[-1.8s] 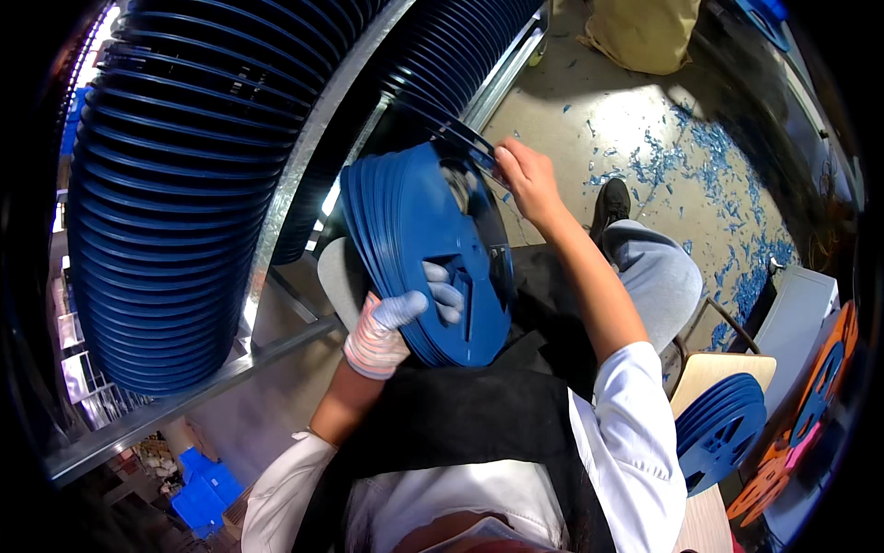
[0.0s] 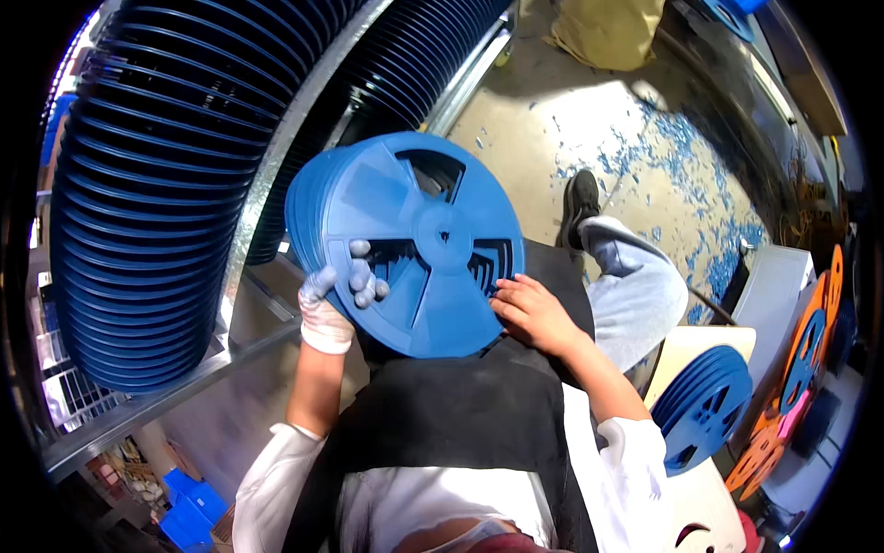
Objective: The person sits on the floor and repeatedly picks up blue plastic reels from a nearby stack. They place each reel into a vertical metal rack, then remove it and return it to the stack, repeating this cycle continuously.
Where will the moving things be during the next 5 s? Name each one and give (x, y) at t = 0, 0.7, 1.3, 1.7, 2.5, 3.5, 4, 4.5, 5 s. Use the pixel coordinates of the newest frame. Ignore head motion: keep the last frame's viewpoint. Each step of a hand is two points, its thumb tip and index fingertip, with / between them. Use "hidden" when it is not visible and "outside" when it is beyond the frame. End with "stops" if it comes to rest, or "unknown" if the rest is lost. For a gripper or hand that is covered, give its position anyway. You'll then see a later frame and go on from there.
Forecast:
stack of blue plastic reels: (401, 242) (425, 246) (402, 260) (393, 263) (398, 232) (447, 281) (417, 271) (516, 248) (570, 225)
blue plastic reel: (435, 241) (604, 201) (569, 186) (561, 168) (585, 120) (377, 103) (379, 91) hidden hidden
left hand: (323, 269)/(364, 242) (352, 264)/(389, 242) (328, 281)/(359, 261) (325, 290)/(356, 269) (371, 303)/(387, 284) (459, 375)/(454, 349) (434, 360)/(454, 326) (465, 312)/(466, 290) (435, 167)/(496, 176)
right hand: (507, 329)/(493, 302) (703, 296)/(662, 280) (651, 261)/(640, 257) (647, 236)/(633, 231) (684, 192)/(656, 181) (397, 106)/(402, 105) (377, 102)/(380, 74) (654, 178)/(658, 169) (505, 322)/(521, 278)

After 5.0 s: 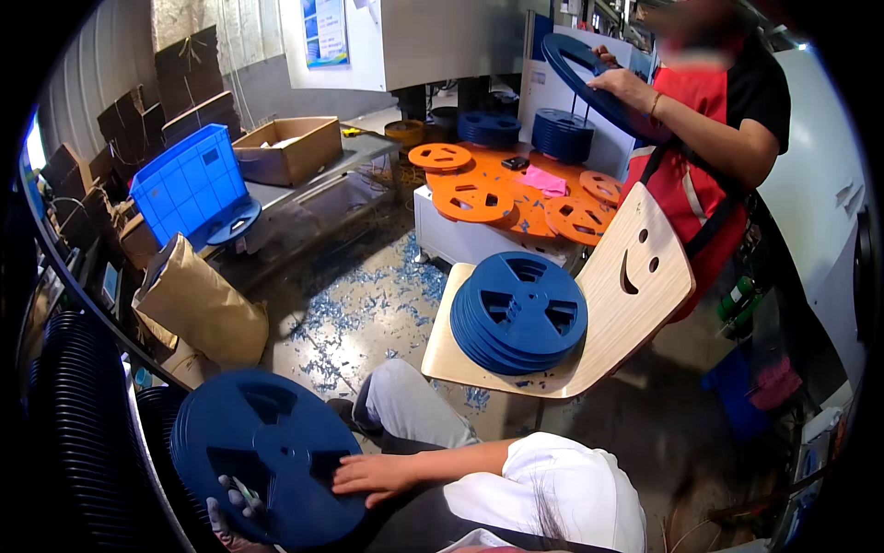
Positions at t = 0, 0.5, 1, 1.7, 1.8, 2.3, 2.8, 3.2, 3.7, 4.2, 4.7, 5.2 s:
stack of blue plastic reels: (265, 456) (280, 507) (280, 513) (320, 517) (324, 520) (325, 514) (319, 506) (301, 506) stops
blue plastic reel: (280, 453) (301, 478) (323, 320) (334, 322) (327, 329) (305, 360) (288, 384) (339, 415) (359, 436) stops
left hand: (213, 500)/(225, 479) (224, 516)/(237, 502) (260, 549)/(271, 539) outside outside outside (343, 545)/(335, 516) (341, 539)/(321, 486) (355, 526)/(357, 499) (357, 529)/(360, 500) stops
right hand: (371, 507)/(339, 489) (362, 442)/(355, 445) (413, 322)/(404, 325) (414, 324)/(407, 329) (406, 328)/(399, 332) (382, 343)/(372, 350) (360, 358)/(352, 365) (400, 371)/(392, 379) (410, 446)/(392, 401) (403, 438)/(402, 421) (373, 436)/(390, 424) (376, 402)/(385, 402)

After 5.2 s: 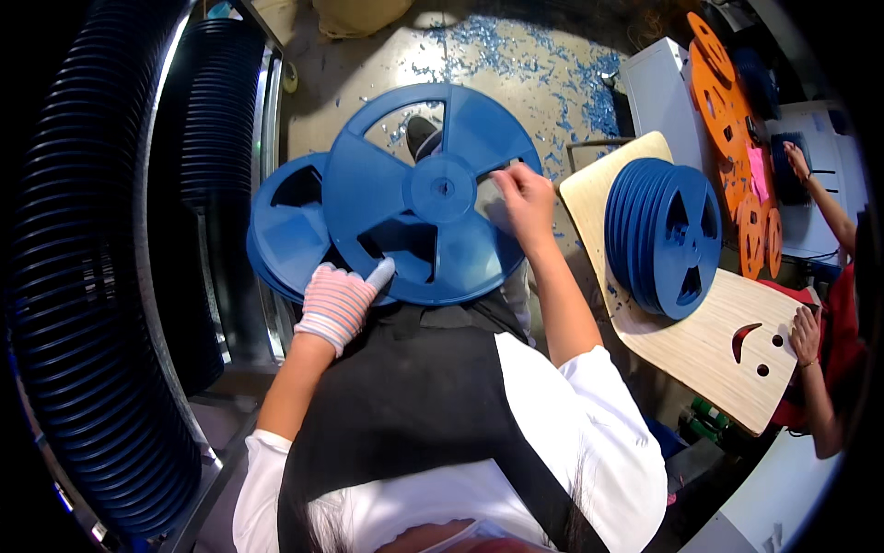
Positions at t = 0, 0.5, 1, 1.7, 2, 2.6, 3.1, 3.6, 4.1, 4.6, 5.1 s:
stack of blue plastic reels: (311, 228) (312, 230) (307, 229) (313, 240) (328, 240) (325, 299) (315, 298) (304, 304) (284, 276) (277, 192) (290, 240)
blue plastic reel: (438, 191) (439, 196) (437, 194) (435, 182) (459, 89) (268, 180) (183, 202) (180, 195) (184, 214) hidden hidden
blue plastic reel: hidden hidden hidden hidden hidden hidden hidden hidden hidden (319, 191) (299, 223)
left hand: (356, 298)/(385, 257) (353, 302)/(379, 263) (349, 305)/(378, 262) (350, 313)/(376, 256) (335, 296)/(343, 268) (357, 359)/(346, 340) (345, 353)/(341, 339) (340, 356)/(334, 339) (306, 329)/(290, 314) (216, 259)/(238, 259) (206, 298)/(219, 294)
right hand: (495, 176)/(501, 183) (570, 218)/(554, 225) (509, 223)/(522, 214) (554, 181)/(534, 183) (592, 126)/(567, 115) (363, 130)/(366, 138) (222, 196)/(228, 192) (205, 199)/(190, 184) (398, 177)/(392, 175) (407, 165)/(422, 131) (415, 285)/(387, 248)

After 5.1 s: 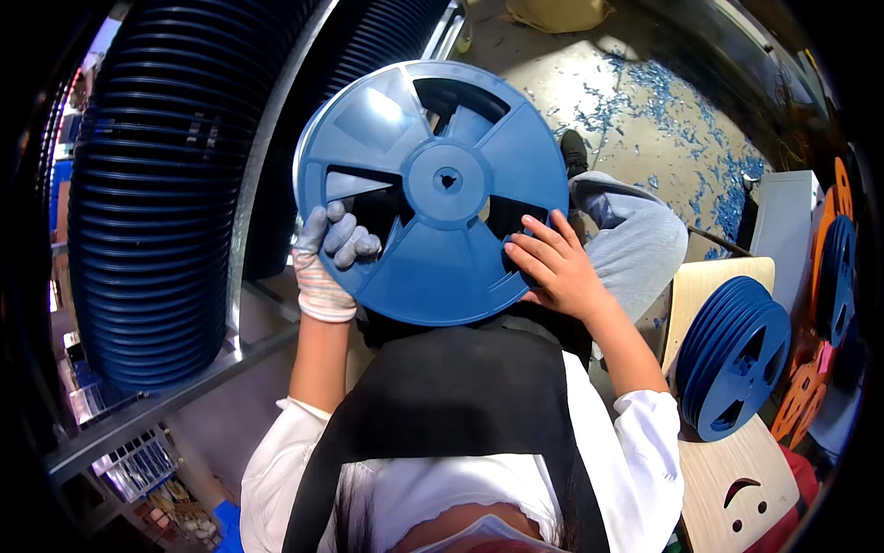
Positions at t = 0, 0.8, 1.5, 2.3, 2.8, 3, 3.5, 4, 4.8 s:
stack of blue plastic reels: (428, 196) (416, 208) (392, 224) (388, 249) (385, 262) (384, 262) (385, 261) (380, 173) (416, 180)
blue plastic reel: (443, 185) (450, 197) (578, 112) (570, 99) (334, 111) (315, 107) (318, 101) (325, 119) hidden
left hand: (318, 209)/(334, 212) (305, 215)/(340, 214) (310, 237)/(329, 249) (371, 329)/(369, 322) (391, 331)/(389, 323) (391, 325)/(386, 326) (391, 324)/(389, 326) (363, 233)/(353, 222) (303, 200)/(330, 203)
right hand: (516, 293)/(511, 247) (521, 280)/(523, 265) (642, 190)/(635, 188) (657, 174)/(648, 168) (407, 136)/(406, 139) (360, 126)/(360, 124) (343, 121)/(330, 99) (505, 223)/(511, 190) (522, 276)/(507, 250)

